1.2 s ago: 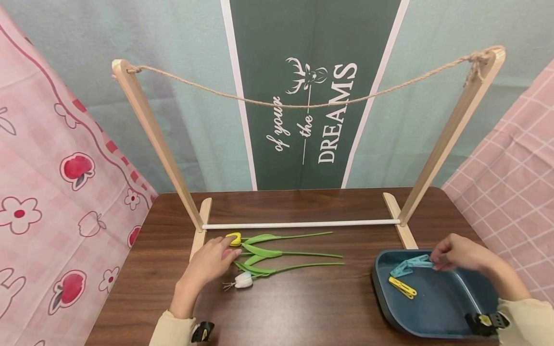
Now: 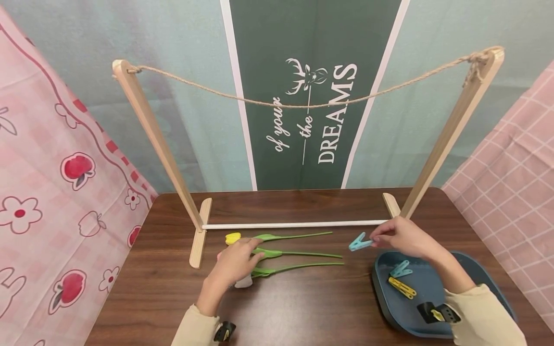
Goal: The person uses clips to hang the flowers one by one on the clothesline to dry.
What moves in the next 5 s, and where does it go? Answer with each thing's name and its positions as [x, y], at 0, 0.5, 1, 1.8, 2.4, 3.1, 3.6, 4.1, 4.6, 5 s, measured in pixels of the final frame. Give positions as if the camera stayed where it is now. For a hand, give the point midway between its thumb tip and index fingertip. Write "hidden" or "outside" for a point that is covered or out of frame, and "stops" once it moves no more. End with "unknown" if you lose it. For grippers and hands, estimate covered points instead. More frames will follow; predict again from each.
light blue clothespin: [359, 243] [343, 241] [326, 243] [311, 247] [307, 244] [307, 245] [306, 244] [305, 243] [306, 240] [307, 238]
left hand: [269, 250] [283, 251] [300, 252] [310, 257] [304, 252] [303, 250] stops
right hand: [381, 243] [363, 240] [347, 242] [331, 248] [327, 247] [327, 249] [325, 247] [324, 246] [324, 243] [326, 241]

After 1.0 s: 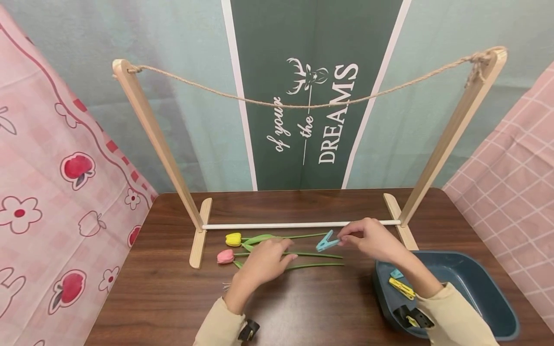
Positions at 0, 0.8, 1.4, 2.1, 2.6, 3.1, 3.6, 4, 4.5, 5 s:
light blue clothespin: [326, 243] [311, 247] [307, 244] [307, 245] [307, 244] [306, 244] [307, 241] [307, 239] [313, 233] [317, 230]
left hand: [301, 253] [311, 257] [305, 252] [304, 250] [302, 249] [303, 249] [303, 248] [304, 246] [296, 240] [282, 243]
right hand: [347, 243] [331, 249] [328, 247] [327, 249] [326, 248] [324, 246] [325, 243] [326, 241] [332, 236] [337, 233]

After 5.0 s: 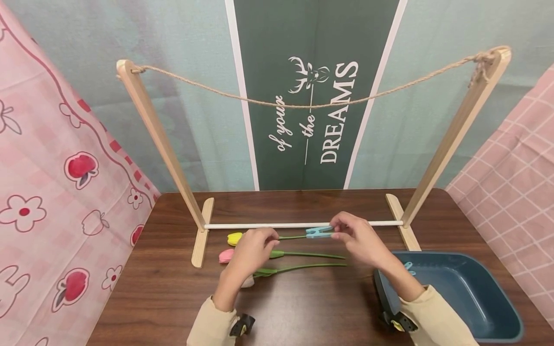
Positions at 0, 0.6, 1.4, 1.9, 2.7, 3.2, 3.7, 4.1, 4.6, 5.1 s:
light blue clothespin: [319, 232] [322, 233] [324, 235] [326, 234] [329, 232] stops
white artificial tulip: [281, 272] [281, 272] [286, 270] [285, 269] [281, 256] [270, 242] [265, 224] [263, 209] [265, 187] [261, 169]
left hand: [284, 244] [290, 263] [290, 269] [289, 270] [284, 260] [271, 246] [270, 230] [270, 215] [269, 195] [264, 181]
right hand: [339, 235] [342, 235] [344, 236] [346, 236] [350, 234] stops

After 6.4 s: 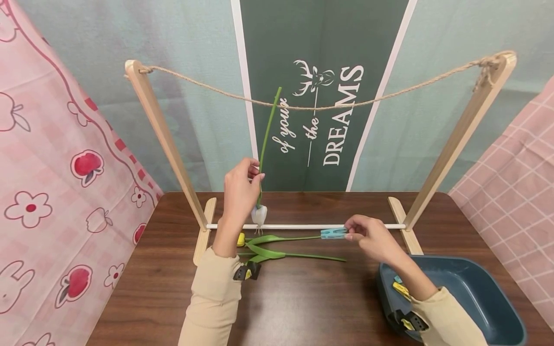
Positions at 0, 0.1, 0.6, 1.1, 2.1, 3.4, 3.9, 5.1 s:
light blue clothespin: [333, 234] [333, 234] [334, 230] [330, 223] [319, 197] [310, 164] [306, 153] [302, 132]
right hand: [354, 236] [355, 236] [354, 230] [350, 223] [339, 195] [331, 161] [327, 150] [323, 126]

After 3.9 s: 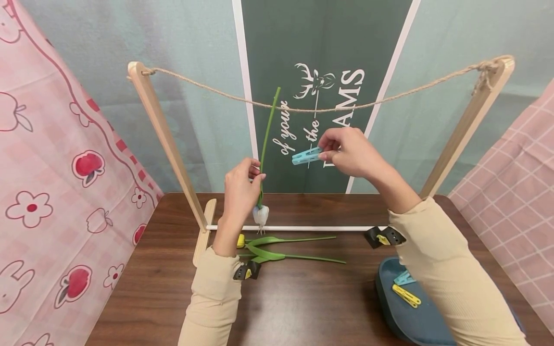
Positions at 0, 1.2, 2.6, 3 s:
light blue clothespin: [306, 156] [303, 135] [300, 102] [298, 101]
right hand: [327, 153] [324, 129] [324, 95] [323, 92]

